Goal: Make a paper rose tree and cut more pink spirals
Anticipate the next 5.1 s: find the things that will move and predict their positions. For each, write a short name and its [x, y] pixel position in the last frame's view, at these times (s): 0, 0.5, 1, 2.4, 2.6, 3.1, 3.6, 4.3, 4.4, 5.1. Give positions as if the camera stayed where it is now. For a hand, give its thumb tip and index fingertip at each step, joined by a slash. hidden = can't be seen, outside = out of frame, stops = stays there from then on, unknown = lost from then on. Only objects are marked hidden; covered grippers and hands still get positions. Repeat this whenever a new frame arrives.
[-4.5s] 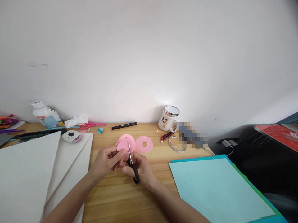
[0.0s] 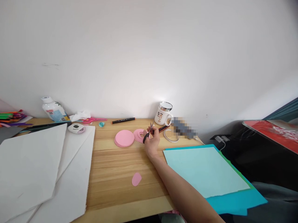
black-handled scissors: [149, 133] [148, 133] hidden [143, 137] [142, 137] [141, 137] [133, 145] [133, 145] [133, 145] [139, 138]
pink paper circle: [124, 138] [124, 138] [124, 138] [124, 136] [124, 135] [127, 134] [117, 126] [120, 130] [119, 131] [124, 133]

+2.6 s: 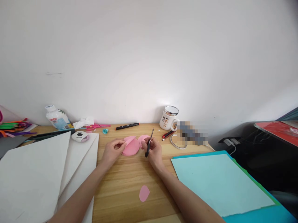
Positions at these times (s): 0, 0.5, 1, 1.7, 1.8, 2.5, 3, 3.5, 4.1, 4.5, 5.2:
black-handled scissors: [149, 145] [148, 146] [140, 155] [140, 156] [140, 155] [146, 148] [145, 149] [143, 151] [138, 153] [140, 154] [137, 158]
pink paper circle: [129, 143] [133, 143] [122, 135] [125, 139] [125, 140] [129, 142] [126, 140] [123, 139] [117, 137] [117, 138] [121, 140]
left hand: [127, 144]/[126, 145] [128, 142]/[126, 143] [127, 141]/[128, 150] [131, 144]/[127, 159] [132, 146]/[128, 158] [136, 150]/[134, 157] [133, 146]/[131, 158] [131, 144]/[131, 153] [126, 140]/[127, 150] [125, 140]/[127, 149] [130, 144]/[127, 159]
right hand: [142, 142]/[145, 142] [139, 145]/[142, 141] [130, 159]/[132, 150] [130, 161]/[131, 155] [130, 159]/[132, 156] [136, 148]/[140, 148] [134, 151]/[138, 148] [132, 156]/[136, 149] [130, 160]/[130, 151] [131, 156]/[132, 149] [127, 167]/[131, 155]

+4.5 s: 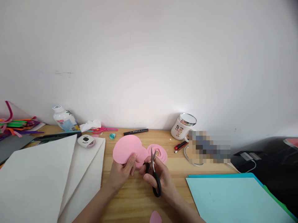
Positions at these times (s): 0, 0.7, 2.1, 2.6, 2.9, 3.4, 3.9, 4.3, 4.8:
black-handled scissors: [155, 173] [152, 179] [151, 178] [151, 179] [152, 179] stops
pink paper circle: [128, 149] [133, 153] [133, 156] [134, 156] [134, 155] [134, 155] [136, 154] stops
left hand: [137, 154]/[138, 163] [143, 160]/[139, 176] [146, 163]/[144, 175] [144, 164]/[143, 164] [145, 164]/[143, 169] [145, 164]/[141, 175] [146, 164]/[141, 175] [146, 165]/[141, 177] [145, 164]/[140, 174]
right hand: [144, 177]/[144, 165] [140, 192]/[143, 173] [140, 188]/[147, 177] [141, 186]/[145, 173] [141, 184]/[147, 175] [142, 183]/[146, 176] [142, 183]/[147, 173] [144, 183]/[146, 173] [145, 182]/[145, 173]

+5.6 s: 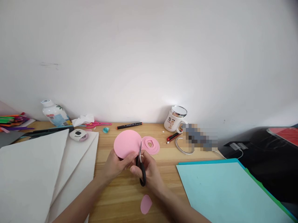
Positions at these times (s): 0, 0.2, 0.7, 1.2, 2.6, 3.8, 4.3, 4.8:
left hand: [136, 154]/[130, 161] [136, 154]/[131, 162] [134, 153]/[125, 165] [133, 149]/[127, 165] [134, 152]/[126, 165] [134, 154]/[124, 166] [133, 149]/[127, 164] [135, 152]/[126, 167]
right hand: [129, 170]/[136, 162] [129, 171]/[136, 161] [131, 167]/[136, 161] [131, 166]/[134, 162] [132, 166]/[135, 161] [131, 166]/[137, 155] [130, 167]/[136, 156] [134, 165]/[137, 153]

